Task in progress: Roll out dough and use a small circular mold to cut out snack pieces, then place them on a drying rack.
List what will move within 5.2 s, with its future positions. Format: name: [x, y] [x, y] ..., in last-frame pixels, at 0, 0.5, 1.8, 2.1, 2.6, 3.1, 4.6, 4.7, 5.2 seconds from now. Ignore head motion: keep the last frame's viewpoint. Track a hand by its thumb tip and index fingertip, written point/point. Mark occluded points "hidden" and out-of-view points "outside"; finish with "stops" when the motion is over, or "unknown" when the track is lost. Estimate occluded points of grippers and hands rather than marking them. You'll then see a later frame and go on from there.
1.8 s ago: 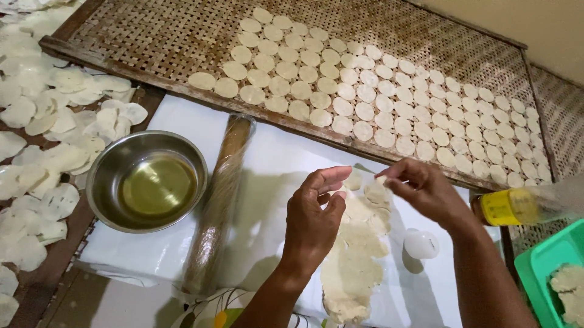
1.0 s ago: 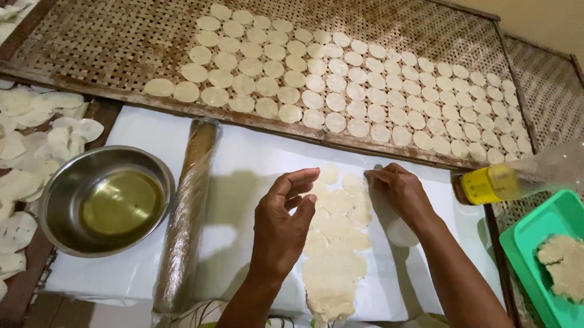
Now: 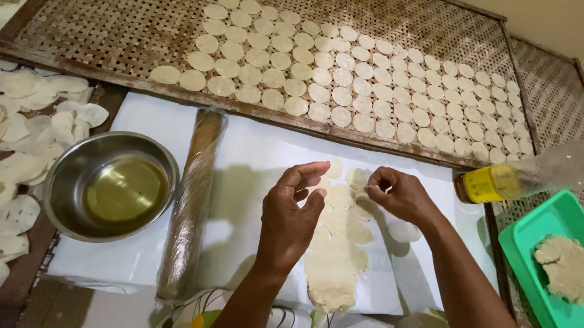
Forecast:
left hand: [324, 192]/[326, 167] [323, 191]/[323, 165] [319, 193]/[321, 165] [321, 196]/[338, 176] [345, 207]/[342, 206] [336, 203]/[357, 188] [321, 195]/[346, 171] stops
right hand: [371, 192]/[374, 190] [390, 186]/[387, 188] [366, 191]/[368, 191] [362, 194]/[367, 195] [363, 196]/[370, 196] [391, 200]/[385, 201] [384, 248]/[389, 248] [393, 253]/[392, 252] [366, 234]/[361, 216]

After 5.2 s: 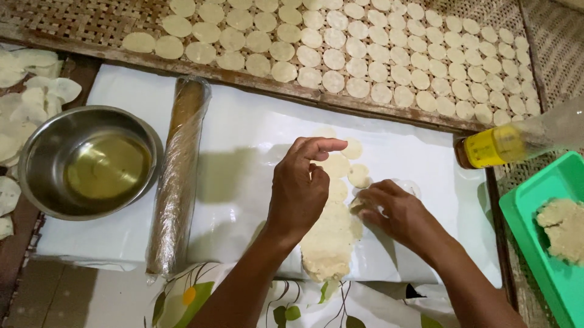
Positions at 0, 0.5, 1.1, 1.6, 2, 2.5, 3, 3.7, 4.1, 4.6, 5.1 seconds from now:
ragged dough trimmings: [357, 206] [355, 226] [348, 256] [322, 260] [317, 261] stops
left hand: [312, 174]/[341, 144] [315, 174]/[340, 144] [315, 173]/[341, 145] [290, 156]/[307, 121] [272, 149]/[283, 110] [269, 147]/[275, 108] [276, 150]/[284, 111] stops
right hand: [362, 211]/[357, 193] [360, 235]/[354, 209] [358, 265]/[355, 251] [348, 273]/[322, 258] [336, 258]/[324, 246] [328, 151]/[314, 141] [319, 152]/[312, 146] [313, 151]/[310, 138] [332, 229]/[327, 219] [325, 269]/[317, 257] [310, 172]/[307, 164]

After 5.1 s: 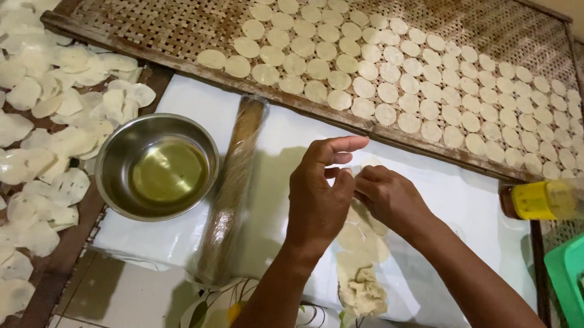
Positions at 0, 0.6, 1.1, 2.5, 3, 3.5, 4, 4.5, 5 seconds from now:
left hand: [345, 172]/[359, 139] [338, 175]/[353, 139] [342, 173]/[356, 138] [345, 177]/[362, 144] [346, 181]/[364, 146] stops
right hand: [357, 196]/[355, 189] [336, 179]/[331, 166] [380, 254]/[374, 249] [373, 210]/[368, 202] [368, 215]/[369, 208] [377, 218]/[381, 215] [376, 208]/[364, 192] [370, 211]/[368, 201] [374, 213]/[365, 201]

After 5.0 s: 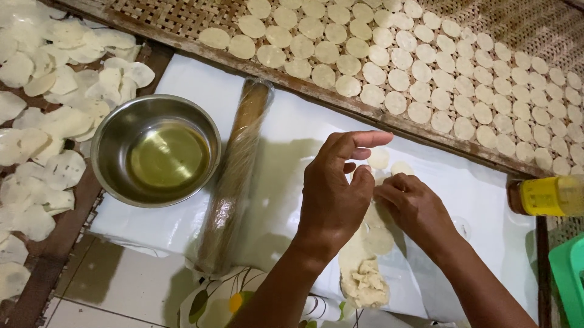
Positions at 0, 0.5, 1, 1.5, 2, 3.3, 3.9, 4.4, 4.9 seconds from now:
right hand: [383, 203]/[375, 190] [386, 202]/[377, 188] [381, 209]/[378, 197] [381, 199]/[384, 194] [404, 172]/[399, 165] [363, 215]/[358, 206] [379, 239]/[383, 227] [373, 263]/[373, 255] [373, 226]/[374, 212]

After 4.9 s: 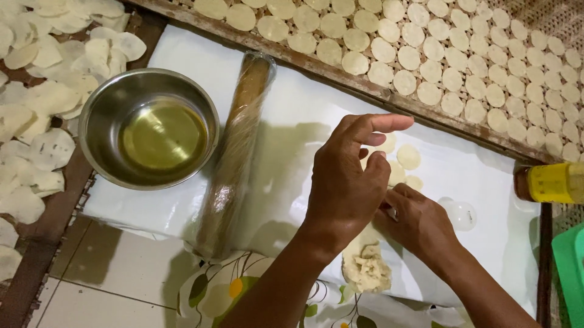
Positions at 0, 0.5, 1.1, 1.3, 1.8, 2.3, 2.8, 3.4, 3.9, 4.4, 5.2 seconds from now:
right hand: [377, 216]/[379, 200] [407, 241]/[406, 234] [396, 261]/[389, 253] [426, 226]/[427, 216] [407, 229]/[385, 212] [409, 234]/[380, 208] [414, 231]/[390, 209] [418, 227]/[416, 213] [408, 208]/[388, 183] [385, 192]/[384, 178] [384, 190]/[383, 180]

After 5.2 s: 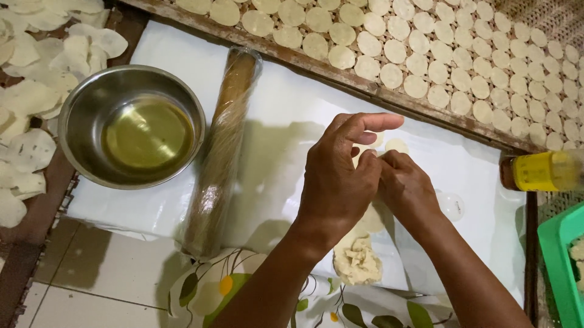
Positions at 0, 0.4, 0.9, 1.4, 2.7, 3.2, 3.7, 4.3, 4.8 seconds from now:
round dough disc with a dark speck: [402, 180] [402, 180] [402, 180] [402, 180] hidden [406, 183] [396, 192] [420, 176] [426, 194]
left hand: [367, 157]/[393, 120] [366, 157]/[396, 120] [374, 159]/[402, 125] [374, 159]/[402, 125] [375, 172]/[406, 138] [378, 169]/[409, 137] [377, 170]/[408, 136] [380, 172]/[410, 139] [393, 180]/[398, 140]
right hand: [374, 182]/[373, 172] [392, 206]/[393, 207] [368, 251]/[367, 246] [370, 262]/[366, 258] [398, 194]/[401, 187] [417, 180]/[413, 179] [396, 197]/[406, 191] [434, 177]/[433, 167] [452, 194]/[440, 177]

